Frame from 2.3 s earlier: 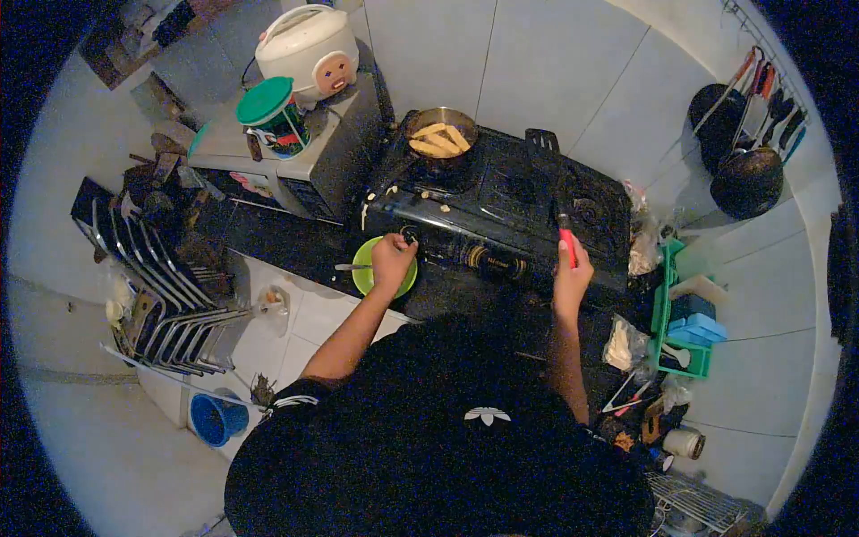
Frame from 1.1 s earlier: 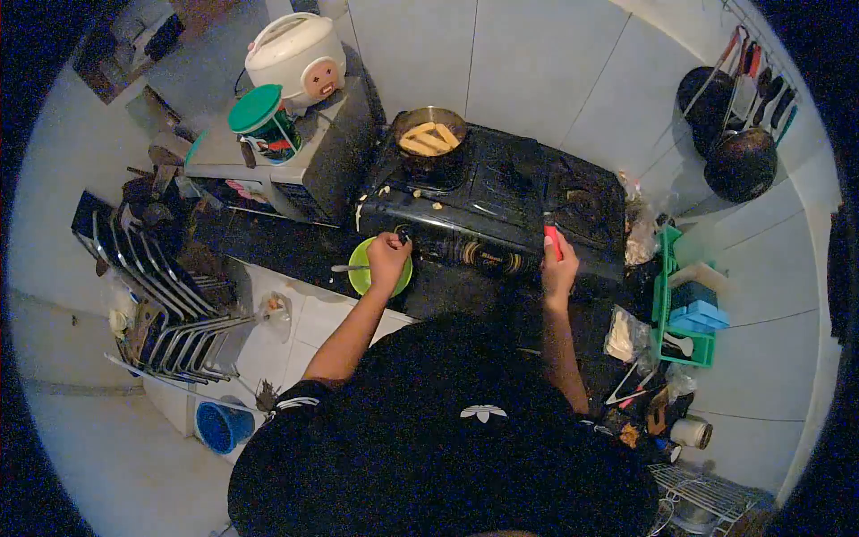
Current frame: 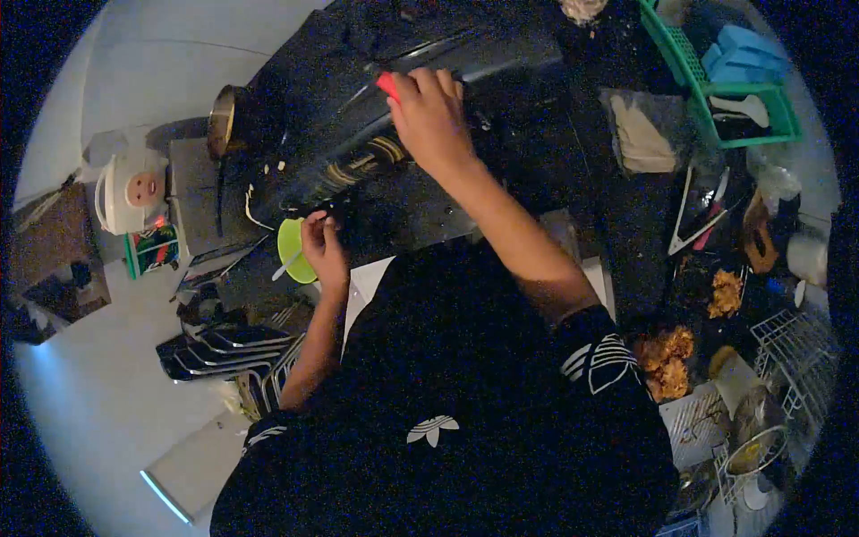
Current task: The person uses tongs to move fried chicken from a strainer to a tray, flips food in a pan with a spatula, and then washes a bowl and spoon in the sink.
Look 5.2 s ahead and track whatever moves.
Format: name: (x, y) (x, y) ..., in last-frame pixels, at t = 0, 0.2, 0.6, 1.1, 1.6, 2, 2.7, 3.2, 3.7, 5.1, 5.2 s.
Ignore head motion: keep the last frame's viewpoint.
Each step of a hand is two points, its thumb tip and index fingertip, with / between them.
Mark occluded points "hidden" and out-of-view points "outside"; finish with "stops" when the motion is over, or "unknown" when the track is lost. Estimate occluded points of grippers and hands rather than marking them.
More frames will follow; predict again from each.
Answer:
black stove knob: (326, 212) (311, 212) (291, 213) (285, 214) (285, 214) (288, 214) (292, 213) (286, 217) stops
left hand: (330, 219)/(323, 213) (312, 225)/(299, 223) (300, 216)/(288, 220) (297, 216)/(286, 222) (282, 268)/(277, 267) (286, 300)/(287, 297) (279, 308)/(284, 304) (277, 303)/(281, 300) (281, 307)/(283, 304) (283, 313)/(287, 310) (282, 315)/(285, 312)
right hand: (395, 103)/(397, 80) (399, 101)/(401, 76) (394, 94)/(393, 67) (386, 91)/(394, 56) (315, 228)/(321, 225) (308, 248)/(319, 249) (288, 216)/(292, 212) (288, 224)/(283, 217) stops

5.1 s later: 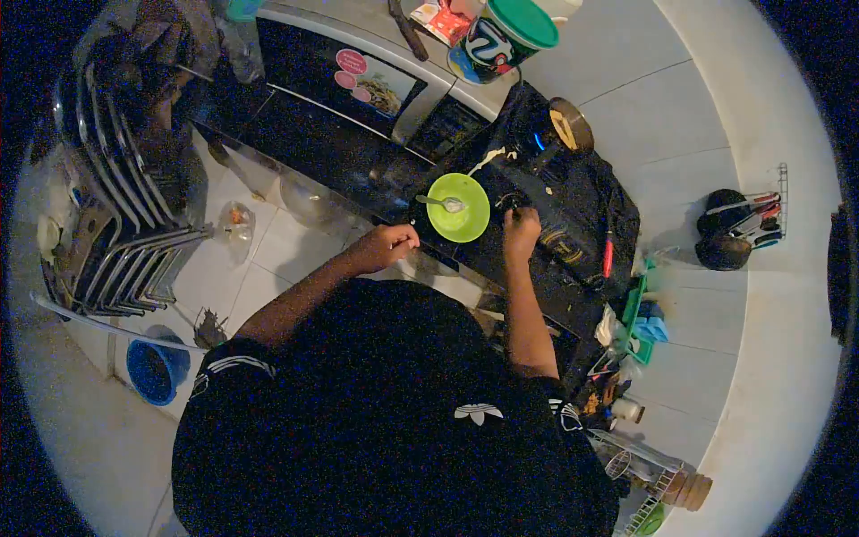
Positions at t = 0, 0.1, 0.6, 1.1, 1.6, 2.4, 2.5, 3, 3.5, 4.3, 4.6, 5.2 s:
left hand: (411, 246)/(411, 246) (413, 248)/(413, 247) (414, 248)/(414, 249) (410, 249)/(411, 249) (413, 250)/(412, 251) (415, 254)/(415, 251) (417, 252)/(418, 250) (416, 254)/(416, 251) (417, 253)/(417, 251) (442, 241)/(440, 244) (486, 229)/(484, 231) (569, 254)/(566, 255)
right hand: (510, 210)/(518, 210) (509, 211)/(517, 212) (510, 210)/(518, 212) (510, 210)/(519, 212) (511, 210)/(519, 212) (510, 210)/(518, 211) (509, 211)/(518, 210) (509, 210)/(518, 209) (510, 210)/(519, 210) (514, 210)/(524, 211) (519, 212)/(531, 212) (565, 243)/(568, 241)

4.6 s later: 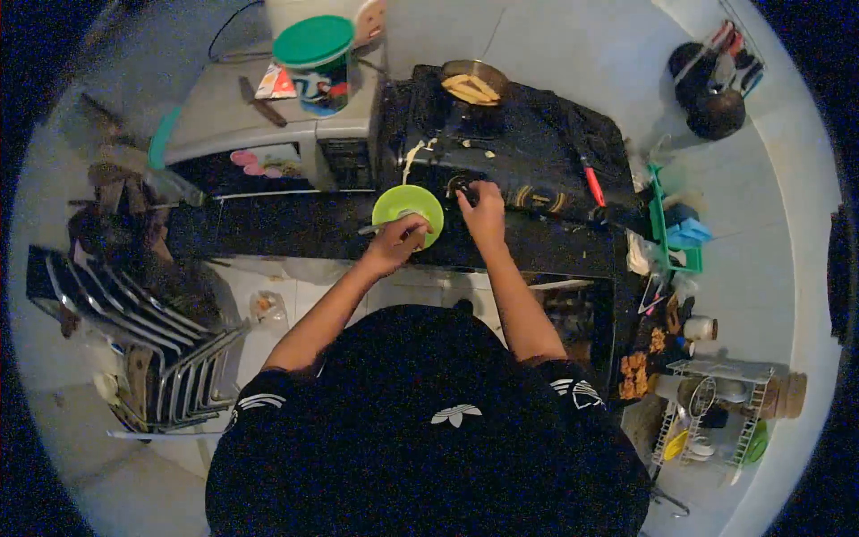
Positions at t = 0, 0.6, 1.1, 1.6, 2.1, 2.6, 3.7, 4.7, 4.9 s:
left hand: (425, 230)/(427, 232) (528, 209)/(528, 211) (571, 208)/(572, 202) (469, 191)/(474, 185) (315, 193)/(325, 188) (274, 185)/(290, 161) (278, 171)/(335, 121) (428, 141)/(430, 131) (428, 151)/(428, 163)
right hand: (461, 193)/(474, 186) (526, 198)/(530, 193) (571, 203)/(563, 198) (477, 187)/(468, 185) (334, 196)/(330, 192) (295, 246)/(284, 196) (398, 221)/(376, 213) (486, 158)/(474, 147) (583, 151)/(584, 144)

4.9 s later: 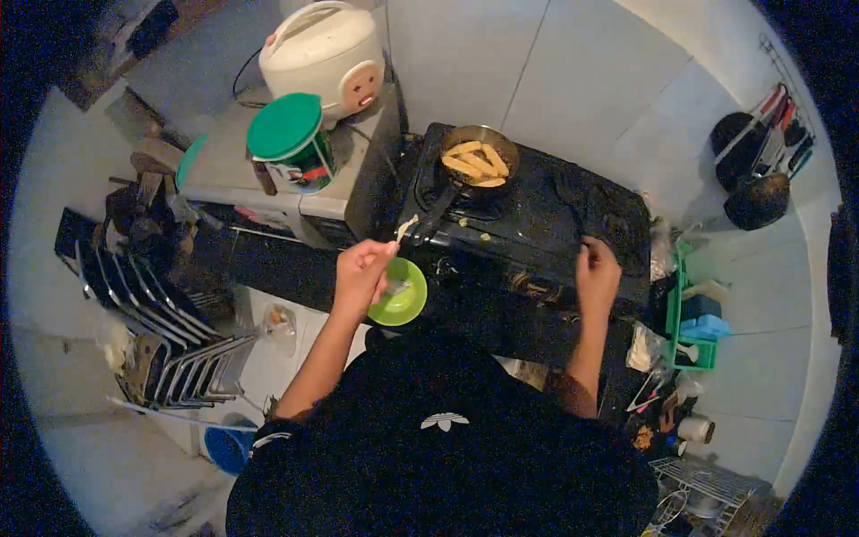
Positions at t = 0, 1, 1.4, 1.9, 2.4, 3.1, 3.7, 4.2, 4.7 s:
black slotted spatula with red handle: (584, 226) (592, 229) (552, 179) (527, 177) stops
left hand: (394, 248)/(394, 259) (383, 226)/(394, 238) (388, 228)/(397, 239) (380, 234)/(389, 246) (383, 233)/(392, 243) (386, 233)/(391, 233) (380, 237)/(385, 234) (375, 240)/(379, 237) (372, 240)/(377, 238)
right hand: (583, 250)/(587, 241) (601, 267)/(609, 263) (584, 225)/(597, 214) (556, 213)/(567, 198) (558, 214)/(570, 198) stops

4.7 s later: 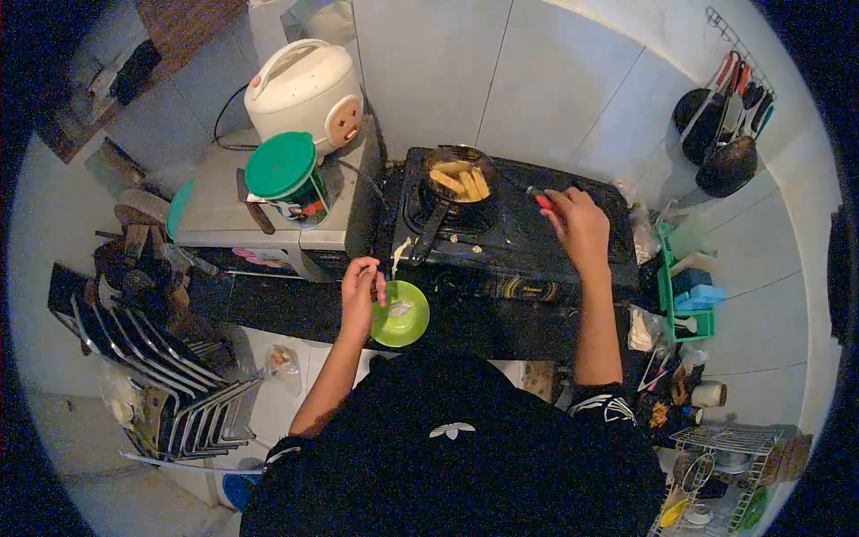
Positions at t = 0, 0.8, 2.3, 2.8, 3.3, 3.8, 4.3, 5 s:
black slotted spatula with red handle: (511, 183) (513, 186) (509, 194) (508, 199) (518, 191) (525, 178) (516, 176) (538, 185)
left hand: (373, 265)/(378, 264) (373, 265)/(378, 265) (376, 267)/(381, 266) (373, 268)/(379, 266) (374, 265)/(379, 264) (377, 265)/(382, 263) (369, 265)/(374, 264) (373, 302)/(380, 289)
right hand: (548, 213)/(553, 194) (550, 214)/(555, 197) (550, 218)/(557, 204) (545, 214)/(551, 210) (552, 209)/(558, 207) (566, 204)/(572, 190) (554, 202)/(559, 188) (556, 234)/(564, 225)

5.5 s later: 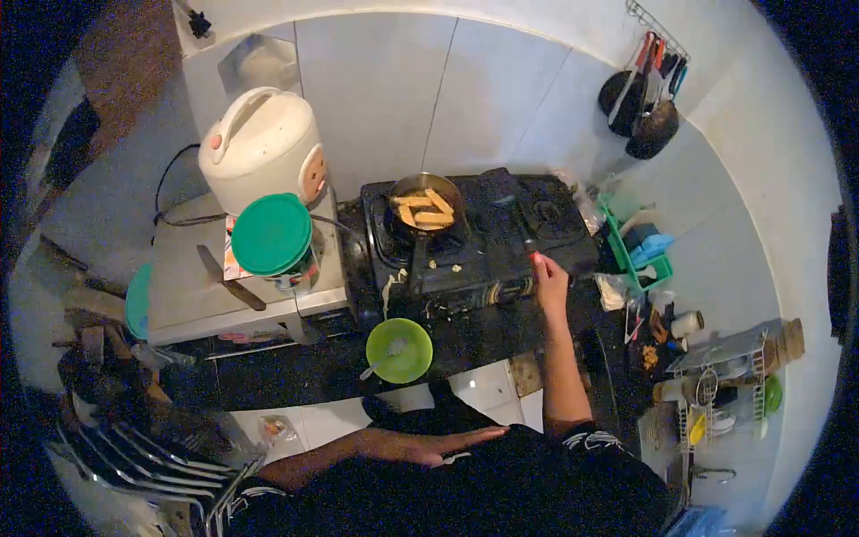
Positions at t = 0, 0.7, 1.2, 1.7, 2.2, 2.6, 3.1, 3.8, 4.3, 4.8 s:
black slotted spatula with red handle: (523, 228) (507, 230) stops
left hand: (454, 458)/(498, 447) (375, 434)/(375, 434) (397, 458)/(396, 458) (392, 461)/(392, 461) (366, 460)/(368, 461) (347, 467)/(350, 469) (377, 419)/(381, 419) (414, 412)/(408, 417) (426, 422)/(423, 426) (435, 430)/(429, 430)
right hand: (536, 256)/(535, 256) (525, 259)/(531, 251) (528, 261)/(535, 251) (523, 262)/(532, 248) (530, 258)/(542, 242) (561, 312)/(563, 305) (515, 408)/(513, 406) (530, 386)/(527, 389) (543, 396)/(541, 399) (542, 400)/(540, 404)

